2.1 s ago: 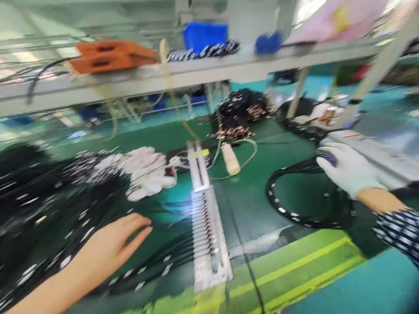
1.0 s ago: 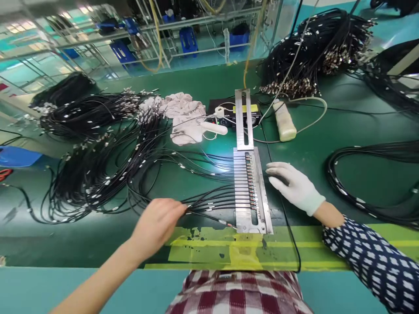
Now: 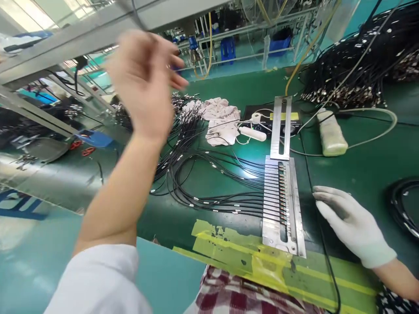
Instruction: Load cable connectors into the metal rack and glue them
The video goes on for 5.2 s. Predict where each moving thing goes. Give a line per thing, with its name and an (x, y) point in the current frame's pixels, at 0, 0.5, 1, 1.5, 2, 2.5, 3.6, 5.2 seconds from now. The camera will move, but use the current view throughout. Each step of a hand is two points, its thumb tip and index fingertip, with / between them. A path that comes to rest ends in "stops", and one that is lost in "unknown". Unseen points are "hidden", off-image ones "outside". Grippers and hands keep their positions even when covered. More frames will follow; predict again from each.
black cable with metal connectors: (136, 17) (197, 164) (200, 161) (202, 158) (207, 153) (210, 153) (195, 159) hidden
left hand: (165, 50)/(176, 55) (257, 183)/(249, 186) (274, 185)/(269, 186) (247, 180)/(250, 175) (264, 169)/(267, 171) (262, 170)/(268, 172) (269, 174)/(275, 171) unknown
right hand: (318, 204)/(313, 198) (295, 192)/(293, 187) (283, 185)/(286, 193) (283, 176)/(285, 185) (310, 168)/(305, 170) (308, 170)/(303, 171) (304, 172)/(300, 172) (302, 178)/(300, 176)

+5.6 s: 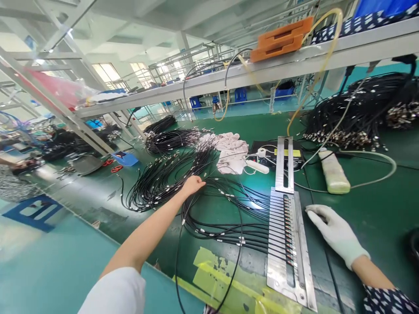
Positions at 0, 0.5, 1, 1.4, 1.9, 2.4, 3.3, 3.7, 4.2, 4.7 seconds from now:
black cable with metal connectors: (219, 304) (203, 301) (194, 252) (187, 217) (195, 214) (198, 214) (199, 214) (197, 216) (201, 216) (205, 213)
left hand: (206, 178)/(202, 179) (228, 168)/(224, 166) unknown
right hand: (308, 212)/(307, 211) (310, 211)/(307, 212) (309, 212)/(306, 213) (310, 214)/(307, 213) (312, 227)/(309, 229) stops

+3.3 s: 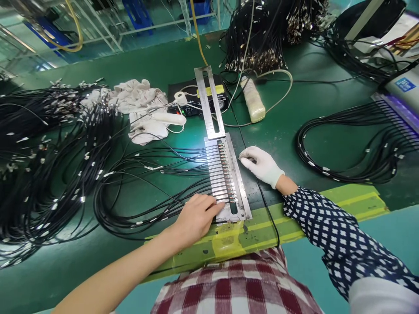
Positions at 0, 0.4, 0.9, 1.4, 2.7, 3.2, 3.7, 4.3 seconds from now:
black cable with metal connectors: (100, 221) (100, 224) (103, 223) (108, 216) hidden hidden hidden hidden
tape-wrapped syringe sleeve: (253, 99) (253, 99) (253, 99) (253, 99) (253, 93) (278, 105) (241, 202) (228, 191)
glue syringe with green cap: hidden hidden hidden hidden hidden (313, 34) (314, 187) (322, 132)
left hand: (213, 208)/(225, 205) (220, 207)/(229, 204) (204, 220)/(212, 215) (204, 214)/(220, 208) (223, 212)/(234, 207) unknown
right hand: (243, 159)/(240, 161) (242, 159)/(240, 161) (243, 159)/(241, 162) (243, 159)/(240, 162) (246, 102)/(252, 88) (275, 103)/(272, 98) (335, 188)/(283, 157) (366, 112)/(310, 121)

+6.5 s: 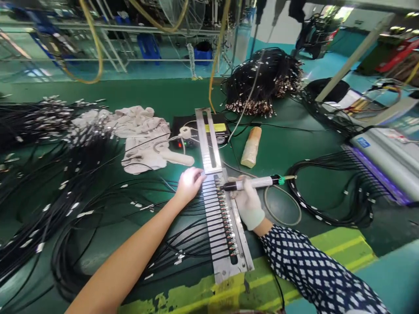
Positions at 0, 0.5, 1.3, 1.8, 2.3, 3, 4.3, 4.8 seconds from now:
glue syringe with green cap: (253, 183) (252, 189) (253, 188) (251, 186) (298, 124) (256, 189) stops
right hand: (247, 178)/(242, 179) (248, 184)/(240, 187) (247, 186)/(240, 189) (246, 185)/(239, 188) (271, 140)/(274, 143) (231, 189)/(230, 182) stops

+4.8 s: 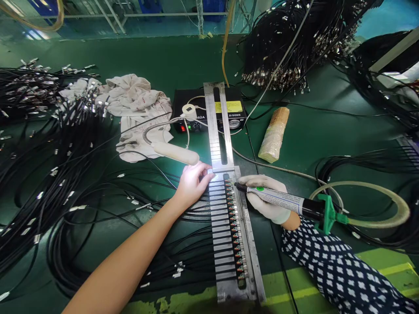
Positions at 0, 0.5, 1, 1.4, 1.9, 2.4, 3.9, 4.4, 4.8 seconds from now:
glue syringe with green cap: (283, 201) (283, 198) (283, 199) (284, 199) (285, 204) (282, 203) (293, 217) (287, 212) (288, 213)
right hand: (247, 192)/(246, 188) (246, 190)/(246, 185) (247, 191)/(246, 186) (247, 191)/(246, 187) (249, 194)/(249, 188) (247, 196)/(246, 189) (251, 205)/(252, 198) stops

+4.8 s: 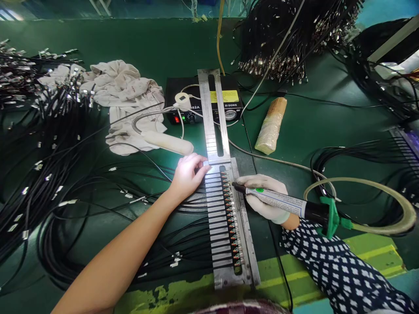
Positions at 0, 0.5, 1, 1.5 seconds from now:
glue syringe with green cap: (283, 202) (285, 203) (284, 201) (294, 212)

